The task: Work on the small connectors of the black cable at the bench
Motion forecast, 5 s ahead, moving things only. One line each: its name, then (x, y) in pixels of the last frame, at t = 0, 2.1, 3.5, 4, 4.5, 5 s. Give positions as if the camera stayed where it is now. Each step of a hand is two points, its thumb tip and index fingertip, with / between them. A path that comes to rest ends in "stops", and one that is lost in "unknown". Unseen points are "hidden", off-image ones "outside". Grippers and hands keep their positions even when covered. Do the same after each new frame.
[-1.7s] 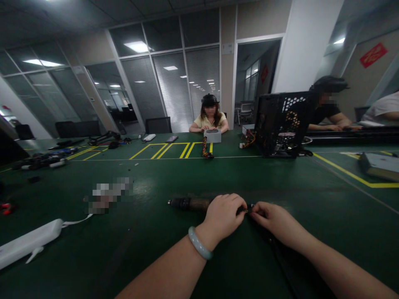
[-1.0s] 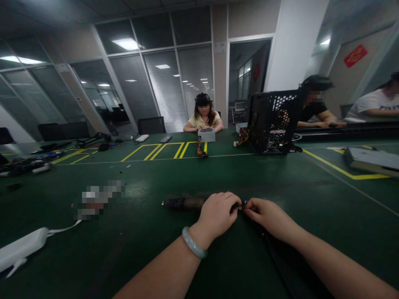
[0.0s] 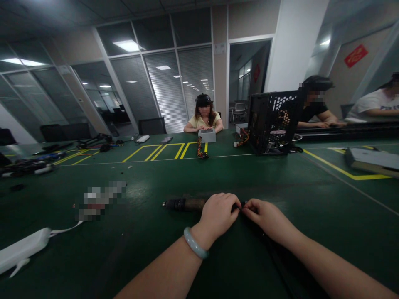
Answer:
dark cylindrical tool with black cable: (200, 204) hidden hidden hidden (287, 247) (201, 206)
left hand: (238, 210)/(239, 207) (241, 221)/(246, 209) (254, 235)/(247, 202) (252, 235)/(243, 196) (273, 254)/(276, 220) (235, 205)/(237, 195)

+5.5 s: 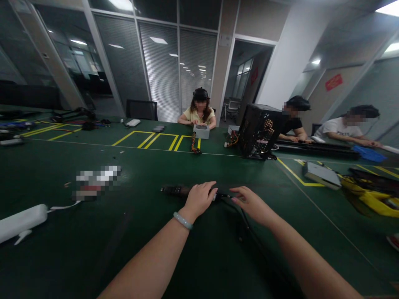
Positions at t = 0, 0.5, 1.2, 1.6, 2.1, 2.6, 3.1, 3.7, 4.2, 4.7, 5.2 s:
left hand: (217, 189)/(217, 184) (220, 200)/(224, 194) (217, 202)/(220, 199) (218, 201)/(219, 196) (219, 200)/(220, 197) (220, 201)/(220, 197) stops
right hand: (233, 201)/(229, 192) (240, 222)/(240, 221) (228, 198)/(225, 201) (228, 201)/(224, 198) (228, 202)/(224, 206) (228, 206)/(228, 208) (227, 204)/(226, 205) stops

